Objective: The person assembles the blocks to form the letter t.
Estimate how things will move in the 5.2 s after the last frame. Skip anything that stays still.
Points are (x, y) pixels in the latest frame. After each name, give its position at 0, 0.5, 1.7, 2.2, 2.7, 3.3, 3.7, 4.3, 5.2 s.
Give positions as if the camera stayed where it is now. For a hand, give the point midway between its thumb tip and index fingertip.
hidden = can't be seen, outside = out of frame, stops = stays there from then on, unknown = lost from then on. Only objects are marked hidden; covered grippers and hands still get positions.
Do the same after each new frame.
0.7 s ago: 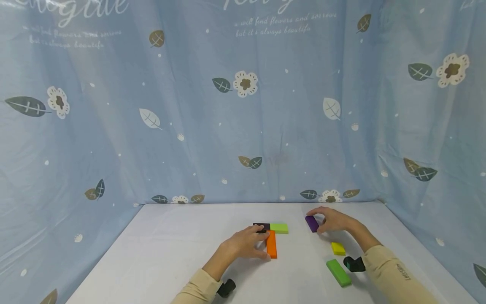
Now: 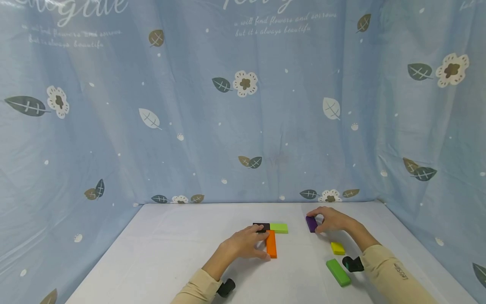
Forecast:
purple rectangular block: (311, 224) (311, 224) (312, 224) (310, 222) (306, 221) (298, 220) (291, 219) (282, 218) (275, 217)
right hand: (312, 227) (311, 227) (311, 226) (309, 225) (305, 224) (296, 223) (289, 221) (281, 220) (274, 220)

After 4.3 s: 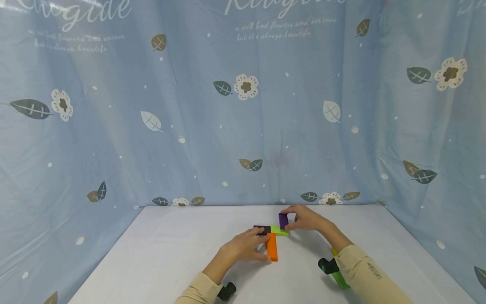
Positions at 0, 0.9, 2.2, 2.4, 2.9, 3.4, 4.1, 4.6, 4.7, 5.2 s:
purple rectangular block: (283, 220) (276, 220) (272, 218) stops
right hand: (282, 223) (275, 222) (270, 221) (269, 221) (269, 221) (269, 223) (270, 221) (271, 221) (271, 221) (277, 219)

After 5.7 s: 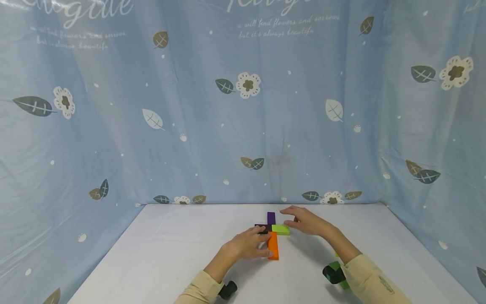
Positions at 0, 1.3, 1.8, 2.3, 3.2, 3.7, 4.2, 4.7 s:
right hand: (281, 220) (308, 239) (315, 243) (325, 244) (340, 252) stops

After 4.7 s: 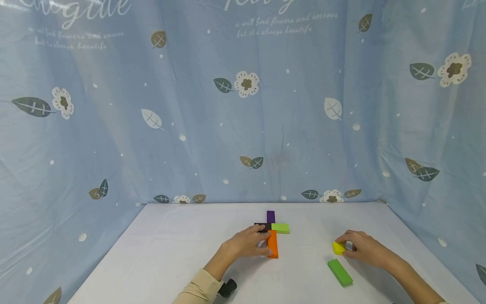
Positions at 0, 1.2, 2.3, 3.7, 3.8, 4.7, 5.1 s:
small yellow block: (339, 248) (335, 247) (326, 247) (309, 257) (308, 258) (293, 263) (285, 263)
right hand: (340, 253) (336, 252) (326, 253) (311, 264) (309, 266) (294, 270) (286, 270)

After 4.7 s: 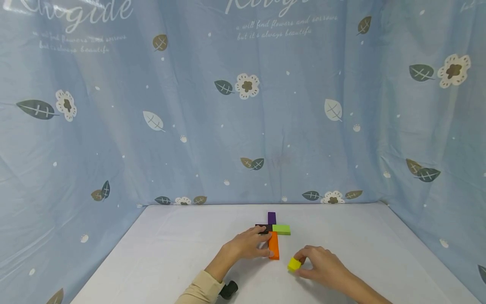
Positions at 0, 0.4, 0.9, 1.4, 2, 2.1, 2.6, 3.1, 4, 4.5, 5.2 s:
small yellow block: (294, 264) (286, 264) (283, 266) (282, 266) stops
right hand: (295, 272) (288, 272) (283, 273) (282, 273) (279, 272) (279, 272) (278, 272) (278, 272) (296, 273) (309, 268) (330, 264)

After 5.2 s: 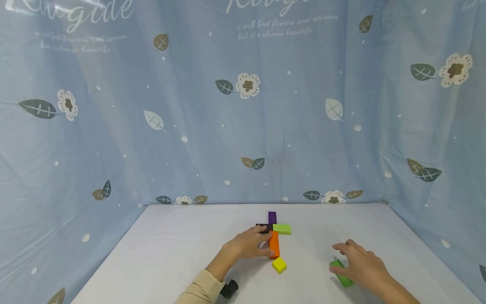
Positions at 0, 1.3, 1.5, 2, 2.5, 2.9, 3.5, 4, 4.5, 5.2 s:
long green block: (342, 274) (342, 274) (342, 274) (341, 272) (341, 272) (341, 273) (340, 273) (338, 271) (333, 267) (330, 262)
right hand: (331, 264) (340, 273) (339, 275) (338, 276) (338, 276) (338, 276) (337, 276) (335, 275) (331, 271) (327, 266)

